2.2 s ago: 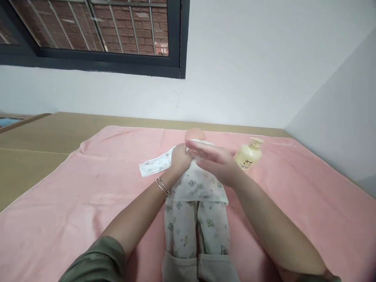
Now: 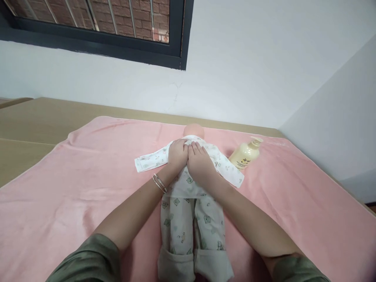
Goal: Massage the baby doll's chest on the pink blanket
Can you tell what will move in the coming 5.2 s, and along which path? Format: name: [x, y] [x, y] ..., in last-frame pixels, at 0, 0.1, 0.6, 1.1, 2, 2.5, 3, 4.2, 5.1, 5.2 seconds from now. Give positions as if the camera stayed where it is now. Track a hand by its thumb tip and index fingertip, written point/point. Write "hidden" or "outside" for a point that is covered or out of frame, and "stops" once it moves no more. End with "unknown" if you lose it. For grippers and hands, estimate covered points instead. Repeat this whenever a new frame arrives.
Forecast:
left hand: [185, 144]/[188, 141] [185, 144]/[188, 143] [191, 145]/[190, 144] [192, 148]/[191, 144] [188, 141]/[185, 141] [190, 141]/[185, 147] [189, 149]/[187, 145] [183, 140]/[185, 146] stops
right hand: [191, 155]/[189, 143] [190, 153]/[188, 143] [195, 147]/[200, 146] [198, 143]/[200, 145] [195, 149]/[196, 149] [196, 150]/[195, 148] [201, 142]/[199, 148] [196, 144]/[198, 131] [189, 150]/[188, 139] [190, 148]/[190, 136]

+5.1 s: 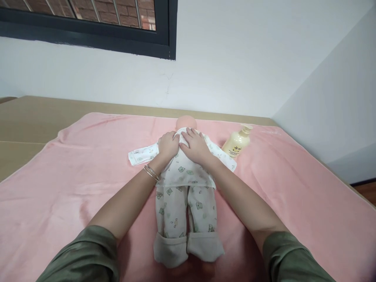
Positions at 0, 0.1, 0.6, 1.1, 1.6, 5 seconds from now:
left hand: [177, 133]/[179, 137] [177, 134]/[179, 137] [169, 132]/[169, 130] [226, 107]/[236, 116] [220, 116]/[234, 117] unknown
right hand: [182, 141]/[182, 131] [183, 139]/[183, 127] [179, 162]/[175, 147] [263, 102]/[261, 94] [233, 115]/[232, 124] [223, 207]/[257, 121]

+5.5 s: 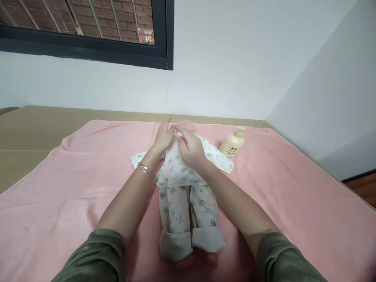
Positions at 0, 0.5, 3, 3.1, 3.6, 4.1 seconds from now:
left hand: [173, 120]/[172, 116] [175, 136]/[179, 139] [180, 141]/[182, 142] [177, 139]/[179, 141] stops
right hand: [179, 137]/[170, 126] [188, 140]/[196, 135] [179, 148]/[174, 145] [179, 146]/[174, 142] [181, 149]/[180, 138] [183, 147]/[185, 138]

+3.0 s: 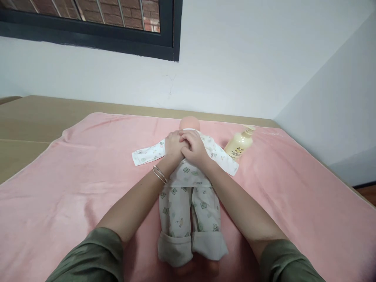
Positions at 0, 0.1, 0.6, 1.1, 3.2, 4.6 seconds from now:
right hand: [182, 146]/[177, 142] [182, 143]/[177, 139] [184, 147]/[184, 134] [187, 145]/[189, 135] [182, 140]/[180, 146] [191, 142]/[192, 139]

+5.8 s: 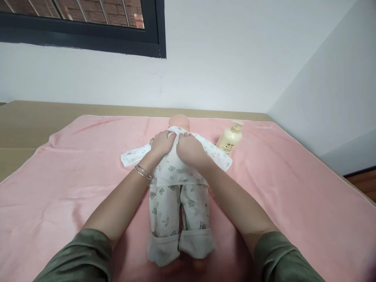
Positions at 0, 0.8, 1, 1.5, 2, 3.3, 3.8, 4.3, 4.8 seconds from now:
left hand: [173, 132]/[173, 135] [177, 138]/[175, 136] [173, 132]/[173, 134] [175, 135]/[175, 134] [180, 141]/[178, 135] [175, 134]/[174, 135] [175, 136]/[175, 132] [173, 133]/[174, 136] [175, 132]/[175, 136]
right hand: [181, 141]/[180, 139] [182, 136]/[185, 135] [178, 140]/[182, 132] [182, 139]/[185, 136] [182, 133]/[185, 135] [181, 133]/[186, 137] [179, 134]/[186, 136] [180, 141]/[182, 140] [180, 141]/[184, 139]

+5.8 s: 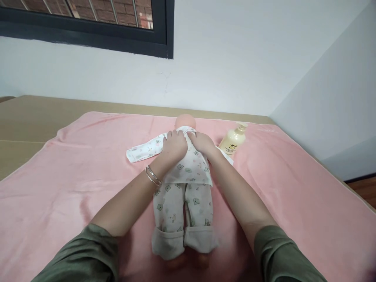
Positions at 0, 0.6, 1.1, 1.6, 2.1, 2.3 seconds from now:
left hand: [183, 137]/[181, 135] [182, 138]/[179, 135] [177, 131]/[177, 134] [174, 129]/[177, 129] [175, 131]/[174, 135] [177, 140]/[179, 137]
right hand: [188, 130]/[191, 136] [187, 131]/[189, 135] [185, 133]/[189, 130] [183, 133]/[185, 128] [184, 139]/[186, 139] [186, 132]/[191, 135]

